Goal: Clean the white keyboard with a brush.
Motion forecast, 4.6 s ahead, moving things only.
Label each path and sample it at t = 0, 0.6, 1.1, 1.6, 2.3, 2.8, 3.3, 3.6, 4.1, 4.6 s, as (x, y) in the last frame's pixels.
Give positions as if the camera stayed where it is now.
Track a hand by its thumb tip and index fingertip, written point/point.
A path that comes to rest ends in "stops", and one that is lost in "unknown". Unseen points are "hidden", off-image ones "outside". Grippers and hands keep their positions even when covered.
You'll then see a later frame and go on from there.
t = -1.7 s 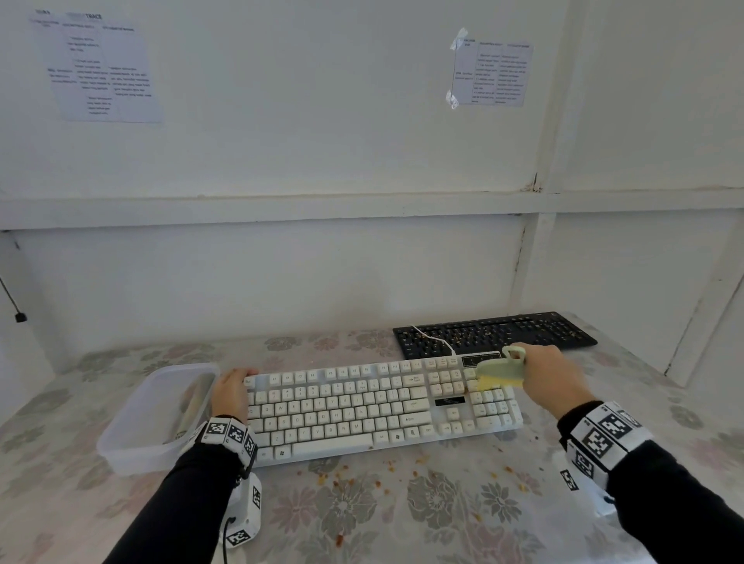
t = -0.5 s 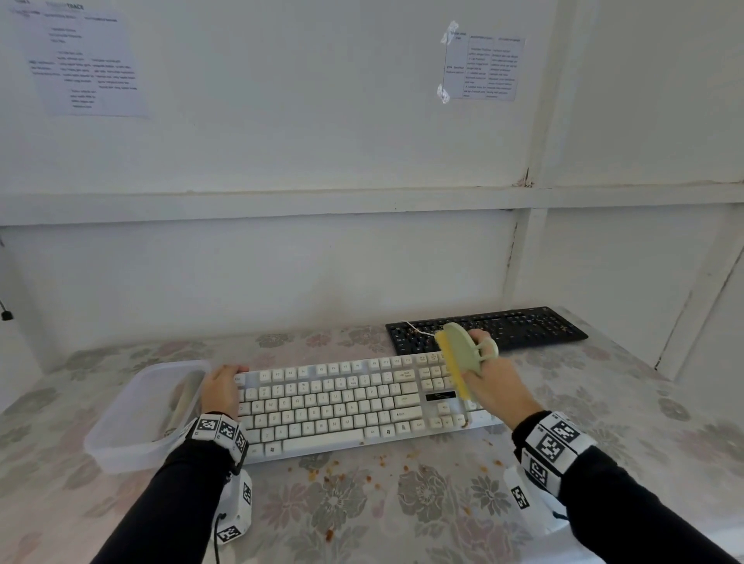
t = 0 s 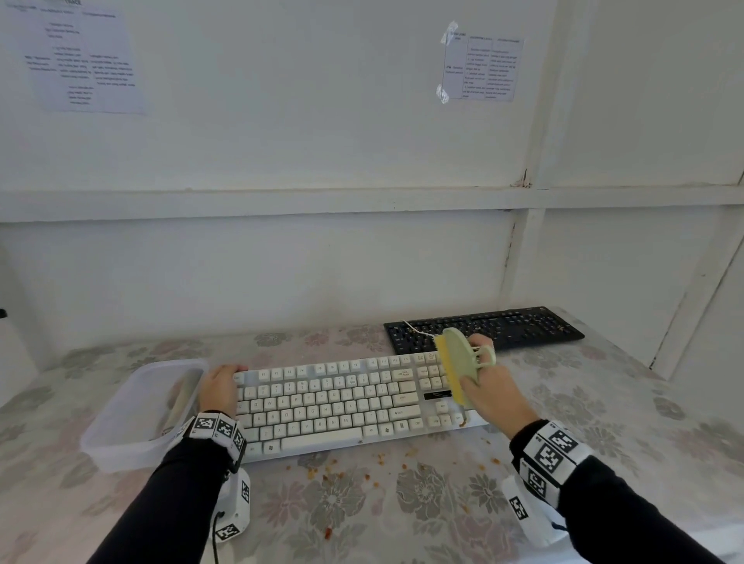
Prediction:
green brush with yellow bristles: (458, 362) (461, 364) (353, 364) (257, 406) (397, 394) (494, 379) (459, 351) (305, 394) (266, 421) (356, 415)
right hand: (472, 377)/(464, 343) (471, 381)/(473, 361) (364, 363)/(357, 362) (282, 396)/(273, 396) (414, 386)/(411, 395) (515, 377)/(512, 383) (478, 358)/(464, 358) (327, 392)/(311, 387) (304, 410)/(277, 414) (384, 405)/(376, 414)

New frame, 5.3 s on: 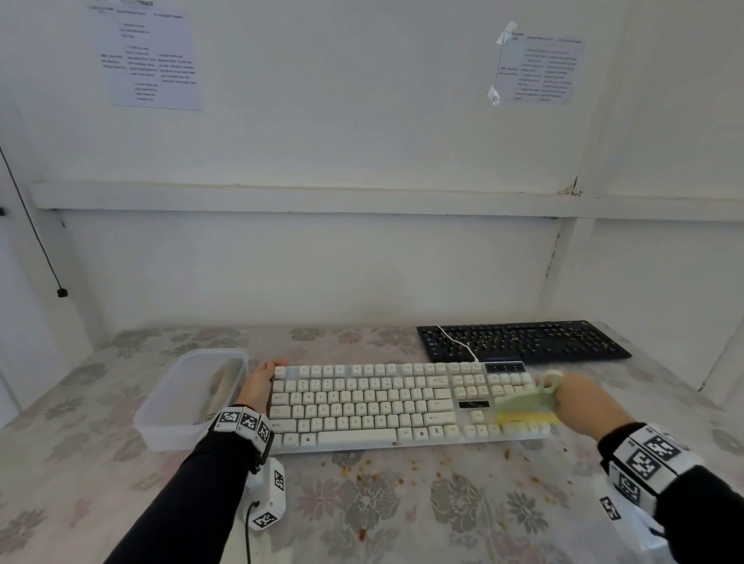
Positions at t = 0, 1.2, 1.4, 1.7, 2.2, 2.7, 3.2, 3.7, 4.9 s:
green brush with yellow bristles: (525, 405) (442, 411) (445, 396) (371, 404) (305, 418) (317, 427) (411, 421) (488, 413) (416, 434)
left hand: (269, 366)/(287, 366) (269, 362)/(286, 364) (274, 359)/(287, 363) (277, 356)/(285, 363) (276, 360)/(283, 364) (276, 359)/(284, 364) (274, 357)/(282, 364) (279, 357)/(287, 363) (288, 355)/(295, 360)
right hand: (557, 397)/(541, 396) (474, 404)/(458, 403) (475, 394)/(456, 388) (394, 402)/(374, 399) (342, 409)/(326, 416) (358, 422)/(330, 413) (446, 416)/(432, 424) (519, 405)/(504, 402) (447, 421)/(430, 433)

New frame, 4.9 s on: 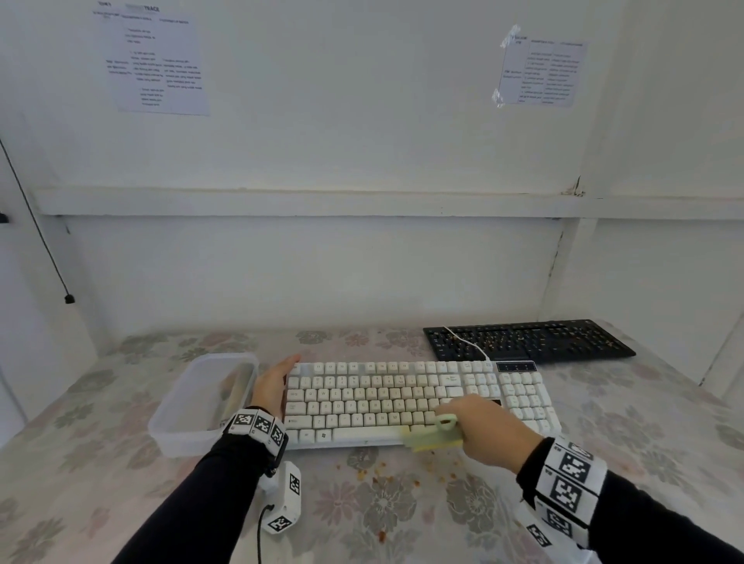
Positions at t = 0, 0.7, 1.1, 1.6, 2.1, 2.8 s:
green brush with yellow bristles: (432, 436) (429, 414) (411, 407) (389, 427) (406, 419) (417, 418)
left hand: (300, 359)/(308, 363) (301, 352)/(303, 358) (301, 346)/(303, 351) (303, 348)/(303, 349) (292, 357)/(302, 360) (294, 357)/(306, 362)
right hand: (462, 423)/(448, 435) (461, 410)/(444, 419) (440, 408)/(426, 418) (418, 424)/(394, 419) (438, 417)/(422, 423) (451, 414)/(425, 414)

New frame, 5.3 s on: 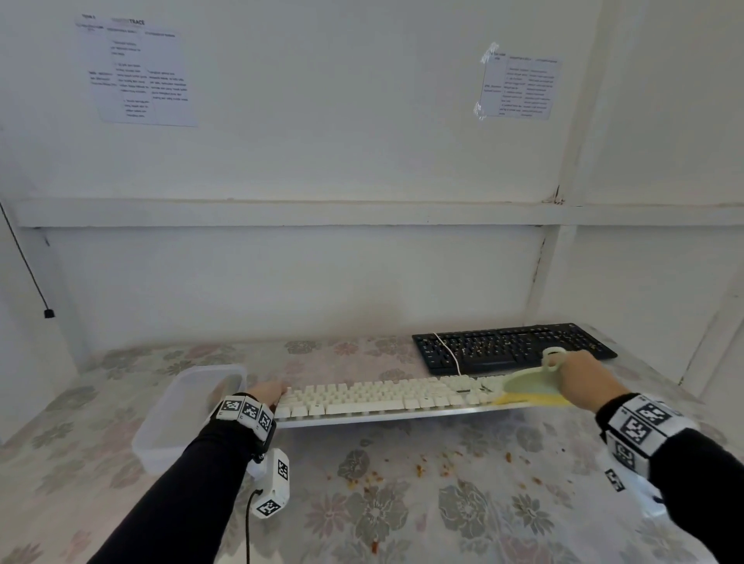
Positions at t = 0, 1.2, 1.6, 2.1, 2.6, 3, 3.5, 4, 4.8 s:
green brush with yellow bristles: (534, 385) (346, 408) (428, 407) (377, 417) (413, 426) (402, 373) (402, 379) (391, 367) (344, 429)
left hand: (283, 392)/(277, 398) (276, 355)/(282, 381) (277, 363)/(288, 380) (277, 363)/(287, 383) (277, 364)/(288, 383) (277, 364)/(289, 384) (279, 363)/(285, 385) (274, 364)/(281, 384) (281, 366)/(297, 389)
right hand: (572, 374)/(549, 381) (369, 401)/(367, 400) (450, 400)/(431, 393) (401, 409)/(393, 415) (434, 417)/(440, 426) (406, 382)/(401, 373) (411, 398)/(410, 400) (396, 387)/(394, 384) (349, 424)/(346, 441)

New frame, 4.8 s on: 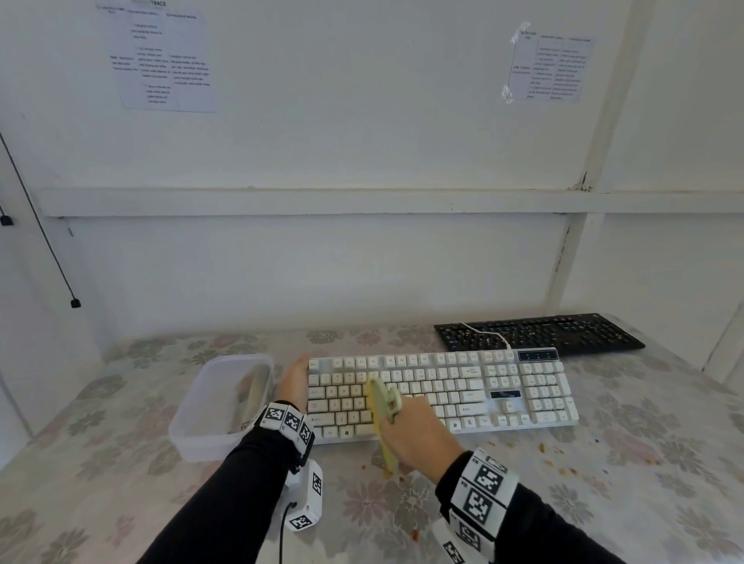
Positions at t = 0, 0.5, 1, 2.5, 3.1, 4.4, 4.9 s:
green brush with yellow bristles: (382, 419) (344, 399) (329, 380) (427, 361) (463, 370) (484, 401) (469, 378)
left hand: (308, 356)/(323, 379) (302, 356)/(329, 371) (314, 355)/(328, 365) (313, 355)/(316, 368) (312, 355)/(317, 367) (304, 356)/(324, 363) (306, 357)/(327, 365)
right hand: (387, 413)/(387, 431) (342, 393)/(329, 353) (331, 383)/(322, 340) (433, 375)/(423, 328) (474, 379)/(452, 334) (489, 405)/(474, 364) (475, 385)/(466, 354)

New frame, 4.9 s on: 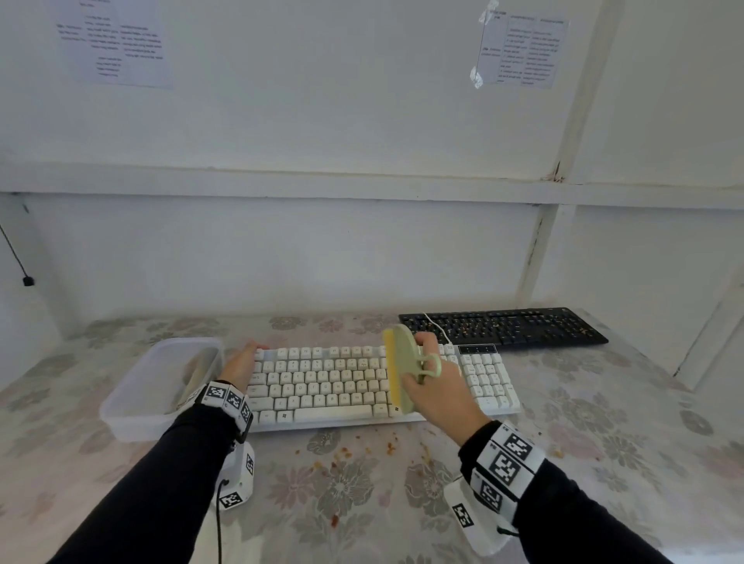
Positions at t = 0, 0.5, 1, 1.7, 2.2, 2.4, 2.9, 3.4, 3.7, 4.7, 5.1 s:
white keyboard: (382, 385) (377, 383) (372, 381) (370, 382) (374, 382) (375, 383) (377, 383) (376, 382) (377, 381) (389, 383) (397, 386)
green brush with yellow bristles: (403, 365) (392, 361) (376, 365) (419, 384) (424, 366) (419, 380) (444, 382) (466, 358) (491, 383) (507, 356) (511, 372)
left hand: (253, 341)/(273, 349) (255, 340)/(274, 349) (259, 339)/(277, 351) (265, 342)/(278, 350) (271, 343)/(276, 352) (271, 346)/(271, 353) (268, 352)/(272, 357) (274, 347)/(268, 358) (278, 361)/(276, 367) (275, 418)/(265, 363) (271, 421)/(269, 377)
right hand: (408, 373)/(402, 341) (400, 373)/(394, 342) (381, 374)/(380, 348) (425, 382)/(416, 349) (434, 373)/(425, 345) (429, 387)/(417, 358) (451, 379)/(442, 350) (473, 350)/(472, 352) (494, 349)/(499, 353) (507, 329)/(516, 336) (505, 342)/(510, 343)

